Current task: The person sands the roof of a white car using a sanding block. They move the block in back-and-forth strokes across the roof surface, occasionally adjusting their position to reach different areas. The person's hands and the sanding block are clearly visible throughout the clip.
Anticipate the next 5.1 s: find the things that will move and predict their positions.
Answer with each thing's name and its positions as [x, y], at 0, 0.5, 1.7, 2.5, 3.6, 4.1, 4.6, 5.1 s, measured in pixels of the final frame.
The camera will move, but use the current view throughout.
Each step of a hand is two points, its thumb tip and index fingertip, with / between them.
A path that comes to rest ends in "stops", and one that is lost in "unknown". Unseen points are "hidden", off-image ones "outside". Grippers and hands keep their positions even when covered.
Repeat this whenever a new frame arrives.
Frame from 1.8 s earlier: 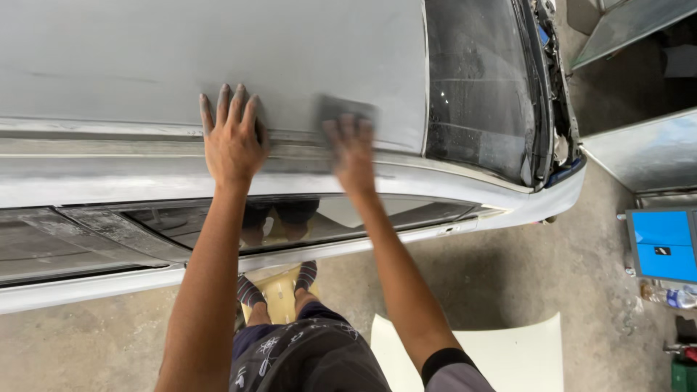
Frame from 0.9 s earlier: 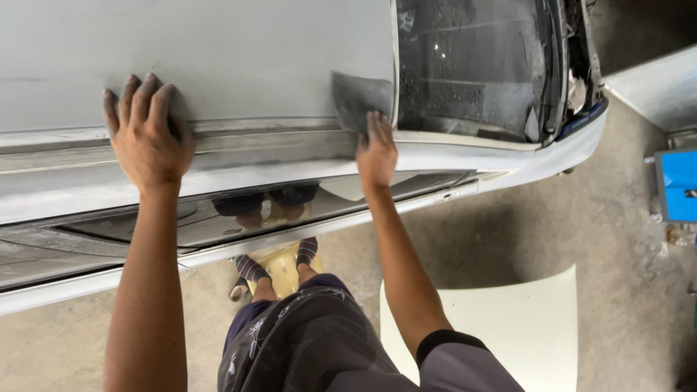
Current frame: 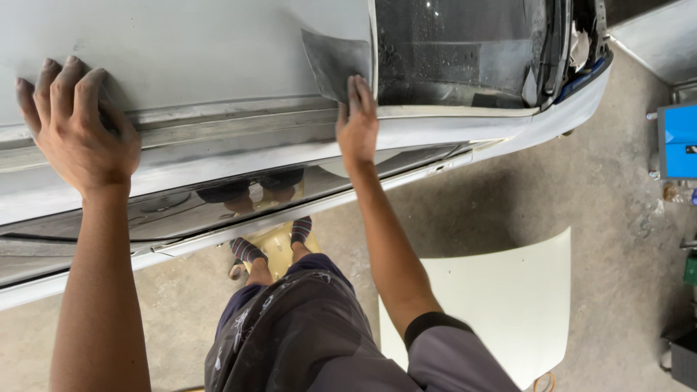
dark gray sanding pad: [339, 66] [345, 58] [302, 29] [304, 4] outside outside outside outside
left hand: [87, 125]/[102, 98] [79, 115]/[90, 87] [38, 68]/[31, 31] [42, 76]/[42, 46] [36, 64]/[23, 26] [41, 62]/[30, 21] [40, 63]/[29, 19] [41, 54]/[36, 17]
right hand: [339, 102]/[348, 77] [332, 95]/[339, 75] [277, 75]/[288, 42] [285, 46]/outside [246, 32]/outside outside [262, 2]/outside outside

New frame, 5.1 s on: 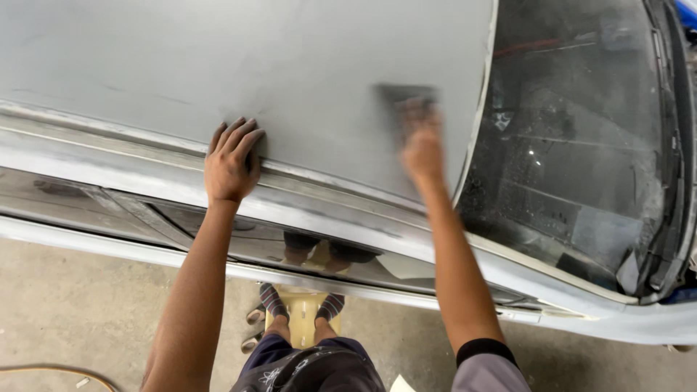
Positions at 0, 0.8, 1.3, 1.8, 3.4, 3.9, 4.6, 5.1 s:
dark gray sanding pad: [407, 109] [347, 98] [313, 97] [260, 117] [214, 110] [192, 108] [291, 139] [258, 133]
left hand: [248, 148]/[259, 131] [252, 153]/[262, 129] [254, 152]/[249, 108] [266, 152]/[269, 119] [239, 136]/[242, 106] [236, 141]/[230, 105] [271, 148]/[284, 122] [252, 152]/[264, 123]
right hand: [416, 136]/[408, 98] [372, 113]/[361, 83] [309, 133]/[295, 99] [277, 139]/[272, 119] unknown

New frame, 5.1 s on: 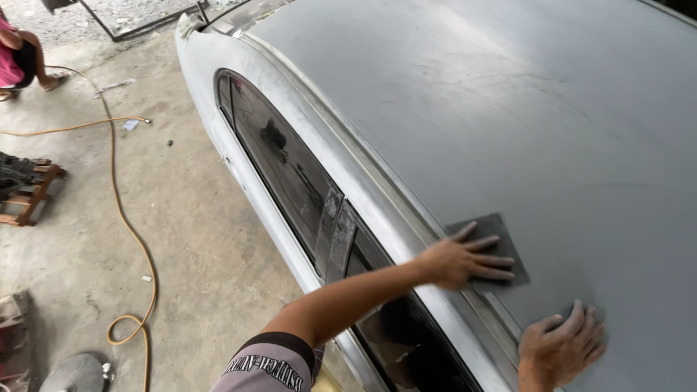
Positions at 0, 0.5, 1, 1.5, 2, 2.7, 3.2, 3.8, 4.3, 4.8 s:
dark gray sanding pad: [487, 253] [452, 202] [498, 256] [505, 203] [530, 189] [473, 121] [517, 123] [566, 157] [454, 142] [480, 219]
left hand: [468, 262]/[499, 250] [436, 209]/[472, 202] [482, 270]/[520, 257] [503, 231]/[527, 211] [528, 212]/[551, 193] [509, 148]/[516, 123] [556, 150]/[568, 126] [572, 195]/[584, 171] [463, 155]/[481, 128] [466, 238]/[489, 212]
right hand: [558, 317]/[576, 308] [563, 322]/[580, 311] [572, 328]/[601, 317] [567, 324]/[593, 312] [562, 326]/[590, 313] [562, 327]/[590, 313] [561, 326]/[591, 313] [560, 328]/[590, 315] [573, 311]/[588, 305] [563, 304]/[579, 302]

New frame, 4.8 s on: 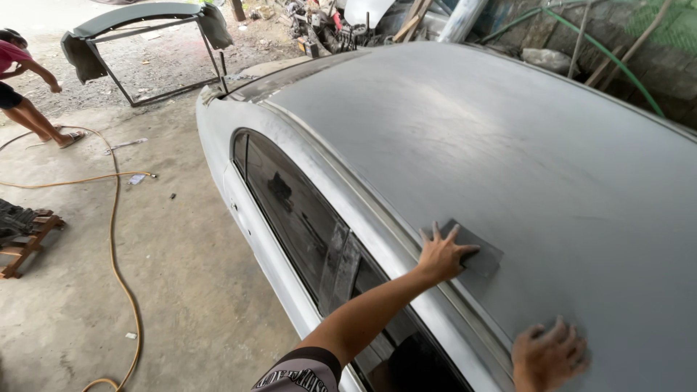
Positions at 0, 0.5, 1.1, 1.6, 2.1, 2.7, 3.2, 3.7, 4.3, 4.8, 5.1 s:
dark gray sanding pad: [470, 249] [511, 280] [513, 266] [528, 226] [562, 201] [625, 202] [562, 170] [528, 159] [425, 168] [425, 172] [511, 145]
left hand: [460, 265]/[477, 243] [489, 281]/[501, 271] [473, 232]/[483, 217] stops
right hand: [548, 326]/[562, 323] [499, 308]/[517, 277] [511, 281]/[515, 253] [534, 229]/[540, 211] [544, 204]/[556, 190] [538, 173]/[550, 161] [514, 164]/[525, 155] [486, 155]/[496, 143] [432, 180]/[430, 165] [433, 173]/[433, 156] [479, 142]/[491, 133]

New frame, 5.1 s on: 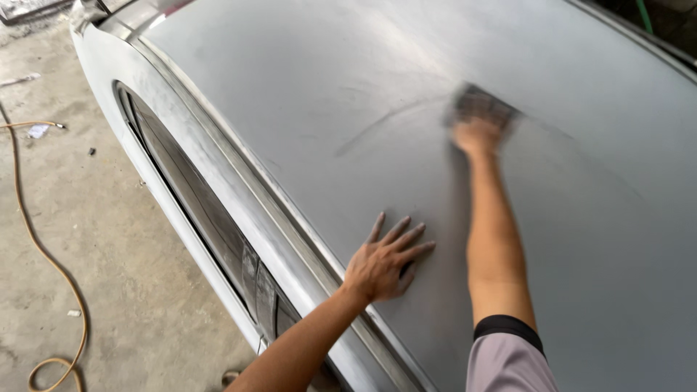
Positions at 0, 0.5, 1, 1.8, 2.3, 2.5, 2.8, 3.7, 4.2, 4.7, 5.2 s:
dark gray sanding pad: [484, 114] [484, 112] [467, 148] [397, 259] [298, 154] [404, 243] [277, 133] [439, 218] [452, 214] [472, 229] [493, 239]
left hand: [416, 268]/[433, 243] [415, 266]/[433, 244] [413, 271]/[431, 247] [416, 276]/[433, 243] [338, 180]/[347, 152] [398, 275]/[420, 251] [318, 152]/[328, 122] [427, 232]/[452, 207] [437, 223]/[458, 200] [461, 256]/[484, 212] [484, 246]/[505, 209]
right hand: [439, 110]/[458, 92] [440, 106]/[457, 85] [447, 152]/[453, 131] [430, 304]/[438, 278] [460, 337]/[481, 321] [458, 340]/[481, 323] [459, 341]/[482, 324] [459, 350]/[483, 328] [458, 349]/[483, 328] [469, 338]/[488, 327] [474, 341]/[489, 329]

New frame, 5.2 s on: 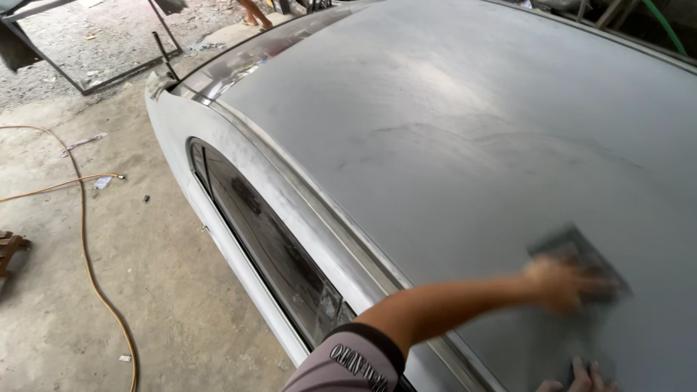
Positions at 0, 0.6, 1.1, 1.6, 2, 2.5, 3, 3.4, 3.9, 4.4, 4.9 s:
dark gray sanding pad: [577, 269] [619, 275] [645, 291] [655, 268] [534, 192] [433, 228] [417, 230] [360, 187] [393, 224] [429, 255] [432, 264]
left hand: [569, 277]/[584, 238] [614, 282]/[631, 245] [639, 291]/[669, 266] [643, 255]/[662, 230] [550, 224]/[561, 194] [440, 253]/[464, 225] [428, 257]/[441, 230] [381, 209]/[408, 189] [419, 244]/[442, 220] [458, 296]/[476, 262] [435, 286]/[464, 265]
right hand: [567, 380]/[581, 366] outside/[583, 373] outside/[591, 374] outside/[593, 375] outside/[593, 372] [568, 389]/[594, 369] [570, 388]/[594, 366] [571, 389]/[593, 366] [572, 385]/[593, 364] outside outside

